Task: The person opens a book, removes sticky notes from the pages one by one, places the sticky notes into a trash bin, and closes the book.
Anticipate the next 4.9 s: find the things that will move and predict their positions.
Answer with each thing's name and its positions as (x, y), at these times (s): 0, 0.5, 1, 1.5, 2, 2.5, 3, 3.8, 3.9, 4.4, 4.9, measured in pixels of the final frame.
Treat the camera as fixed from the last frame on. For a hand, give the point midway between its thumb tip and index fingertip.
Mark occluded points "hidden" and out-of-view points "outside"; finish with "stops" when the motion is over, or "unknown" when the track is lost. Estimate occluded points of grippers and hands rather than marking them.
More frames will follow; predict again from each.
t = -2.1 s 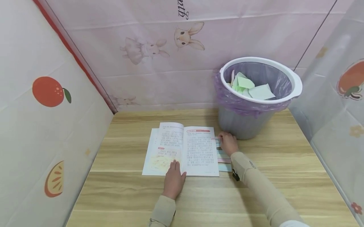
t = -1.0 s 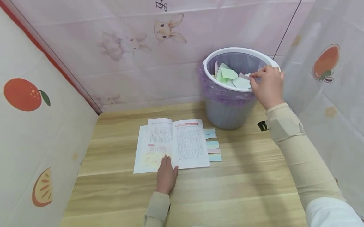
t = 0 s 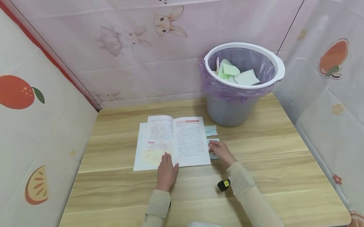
left hand: (171, 159) (172, 159) (170, 160) (164, 166) (171, 171) (166, 157) (170, 158) stops
right hand: (207, 143) (207, 146) (189, 157) (173, 160) (172, 160) (173, 161) (179, 158) (208, 144) stops

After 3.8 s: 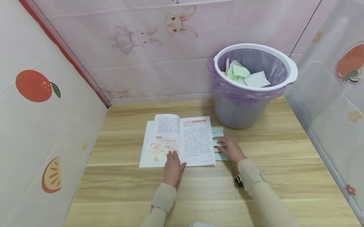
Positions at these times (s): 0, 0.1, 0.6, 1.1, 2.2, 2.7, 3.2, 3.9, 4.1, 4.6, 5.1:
pale green sticky tab: (217, 144) (217, 143) (216, 143) (214, 143) (222, 126) (260, 74) hidden hidden hidden hidden hidden
right hand: (215, 145) (214, 144) (215, 144) (215, 142) (227, 128) (265, 78) (266, 79) (217, 145) (215, 148) (213, 146) (211, 151)

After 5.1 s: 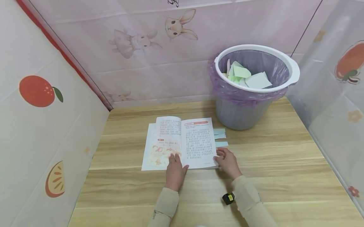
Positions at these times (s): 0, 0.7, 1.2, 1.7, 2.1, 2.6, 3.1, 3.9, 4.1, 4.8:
left hand: (180, 160) (180, 160) (180, 160) (177, 161) (170, 166) (172, 174) (175, 160) (179, 162) stops
right hand: (213, 153) (213, 149) (210, 140) (198, 153) (180, 159) (177, 161) (178, 162) (197, 150) (201, 148) (206, 147)

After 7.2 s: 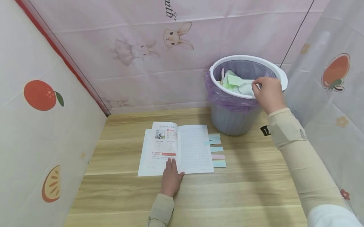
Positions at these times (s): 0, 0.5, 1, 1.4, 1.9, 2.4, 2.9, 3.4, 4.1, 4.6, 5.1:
light blue sticky tab: (213, 142) (213, 142) (213, 142) (213, 142) (209, 142) (208, 142) (208, 142) (208, 140) (219, 133) (256, 92) (252, 85)
right hand: (251, 84) (252, 81) (238, 103) (212, 138) (208, 144) (207, 143) (207, 143) (208, 141) (221, 132) (249, 93) (244, 84)

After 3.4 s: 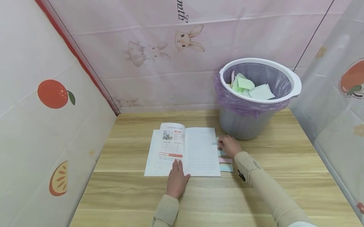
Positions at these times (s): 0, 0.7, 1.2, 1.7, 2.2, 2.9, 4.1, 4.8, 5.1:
light blue sticky tab: (216, 143) (228, 136) (268, 95) (264, 87) hidden hidden hidden hidden hidden
right hand: (216, 144) (229, 135) (260, 96) (255, 87) (258, 84) (223, 147) (219, 158) (209, 163) (194, 165)

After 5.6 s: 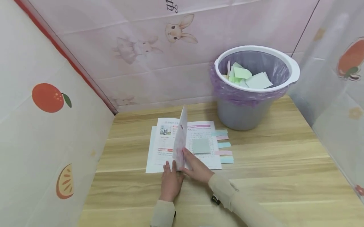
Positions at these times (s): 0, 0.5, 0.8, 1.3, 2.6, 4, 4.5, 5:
pale green square sticky note: (201, 146) (201, 146) (201, 146) (201, 146) (198, 147) (201, 141) (205, 139) (208, 136)
left hand: (176, 168) (175, 173) (177, 178) (177, 157) (182, 153) unknown
right hand: (179, 158) (177, 160) (177, 159) (176, 159) (200, 152) (208, 145) (212, 142) (214, 140)

